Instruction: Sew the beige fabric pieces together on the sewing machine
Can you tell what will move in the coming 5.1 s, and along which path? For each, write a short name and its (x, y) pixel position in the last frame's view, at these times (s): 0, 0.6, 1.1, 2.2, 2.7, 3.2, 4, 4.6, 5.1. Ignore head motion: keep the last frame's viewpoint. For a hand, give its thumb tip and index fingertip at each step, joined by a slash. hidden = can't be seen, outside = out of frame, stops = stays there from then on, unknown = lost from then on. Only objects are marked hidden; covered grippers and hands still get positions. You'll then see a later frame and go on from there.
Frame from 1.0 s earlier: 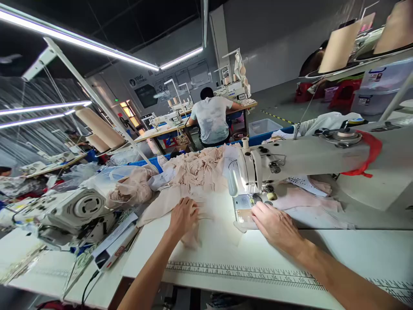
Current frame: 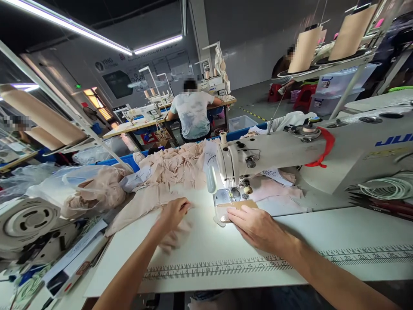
sheer beige fabric panel: (173, 236) (172, 230) (171, 225) (170, 227) (170, 227) (169, 226) (170, 227) (196, 248) outside
sheer beige fabric piece: (174, 220) (194, 225) (212, 229) (195, 216) (195, 215) (194, 212) (190, 210) hidden hidden

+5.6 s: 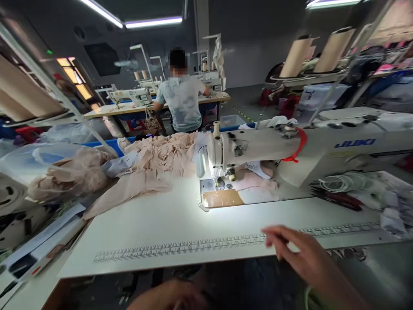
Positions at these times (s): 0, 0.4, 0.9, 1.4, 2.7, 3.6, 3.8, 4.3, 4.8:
pale pink mesh piece: hidden (249, 183) (255, 184) (254, 182) (251, 183) (212, 200) (211, 199) (212, 200) (215, 200)
sheer beige fabric panel: hidden hidden hidden hidden (143, 193) (141, 208) (144, 207) (174, 208) (178, 203)
left hand: outside/(200, 304) (247, 197)/(252, 195) (248, 179)/(247, 175) (245, 174)/(248, 180) (163, 183)/(164, 184) (192, 191)/(186, 195) (186, 186)/(185, 192) (212, 193)/(209, 194) (213, 192)/(209, 194)
right hand: (266, 238)/(259, 237) (258, 178)/(254, 180) (260, 180)/(256, 181) (262, 177)/(260, 179) (263, 180)/(263, 181) (220, 205)/(218, 202) (219, 202)/(216, 199) (220, 202)/(220, 204) (229, 200)/(230, 206)

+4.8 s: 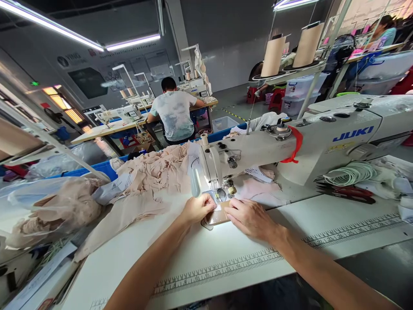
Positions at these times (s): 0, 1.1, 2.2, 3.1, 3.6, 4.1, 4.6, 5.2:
pale pink mesh piece: (217, 216) (222, 215) hidden hidden (213, 214) (210, 221) (211, 216) (212, 216)
sheer beige fabric panel: (177, 226) (173, 236) (172, 232) (174, 222) (181, 231) (187, 242) (155, 246) (151, 246)
left hand: (214, 206)/(211, 209) (217, 216)/(223, 217) (216, 210)/(222, 204) (214, 207)/(220, 203) (198, 204)/(193, 214) (195, 217)/(192, 228) (160, 217)/(161, 217) (136, 197)/(137, 199)
right hand: (232, 213)/(234, 219) (228, 215)/(225, 216) (231, 197)/(230, 202) (231, 188)/(233, 196) (219, 210)/(222, 213) (216, 212)/(210, 211) (219, 210)/(224, 218) (225, 209)/(223, 217)

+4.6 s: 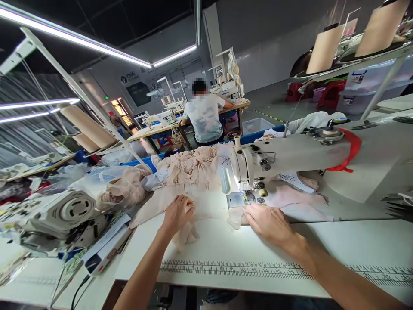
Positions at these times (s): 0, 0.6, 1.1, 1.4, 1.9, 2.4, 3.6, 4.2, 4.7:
sheer beige fabric panel: (186, 231) (183, 229) (194, 234) (186, 217) stops
sheer beige fabric piece: hidden (163, 203) (185, 218) (203, 226) (222, 232) (224, 234) (210, 216) (210, 214) (209, 211)
left hand: (191, 207)/(191, 208) (173, 187)/(174, 189) (203, 209)/(202, 216) (216, 204)/(215, 210) (235, 209)/(233, 211) (235, 209)/(233, 212) (243, 215)/(248, 214) (246, 212)/(248, 215) (245, 210)/(247, 213)
right hand: (247, 212)/(252, 220) (254, 211)/(251, 220) (255, 224)/(247, 225) (251, 229)/(239, 225) (252, 226)/(242, 224) (260, 217)/(252, 218) (267, 202)/(261, 204) (258, 197)/(258, 203) (260, 194)/(263, 205)

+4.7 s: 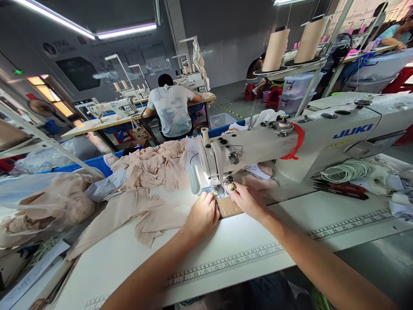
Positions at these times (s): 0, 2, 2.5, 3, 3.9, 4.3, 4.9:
pale pink mesh piece: hidden hidden (243, 185) (255, 190) (249, 185) (248, 185) (249, 195)
sheer beige fabric panel: hidden hidden hidden hidden hidden (125, 215) (139, 220)
right hand: (228, 186)/(232, 197) outside (257, 180)/(255, 183) (260, 179)/(257, 181) (257, 183)/(261, 186) (263, 179)/(260, 179) (247, 206)/(240, 206)

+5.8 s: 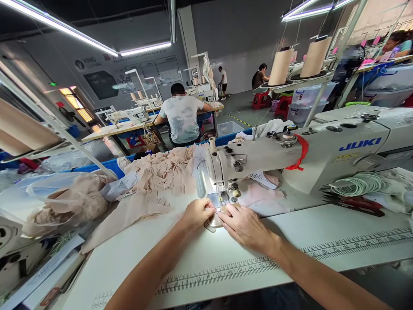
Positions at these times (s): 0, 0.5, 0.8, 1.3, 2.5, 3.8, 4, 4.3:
sheer beige fabric panel: (184, 237) (182, 233) (181, 235) (170, 243) (175, 228) (210, 215) (175, 222) (167, 248)
left hand: (213, 210)/(211, 214) (215, 210)/(212, 214) (211, 209)/(212, 212) (218, 226)/(225, 222) (220, 213)/(222, 214) unknown
right hand: (226, 220)/(224, 221) (231, 216)/(226, 217) (228, 219)/(224, 219) (227, 219)/(221, 217) (234, 192)/(236, 201) (209, 222)/(209, 213) (222, 215)/(218, 216) (224, 213)/(224, 220)

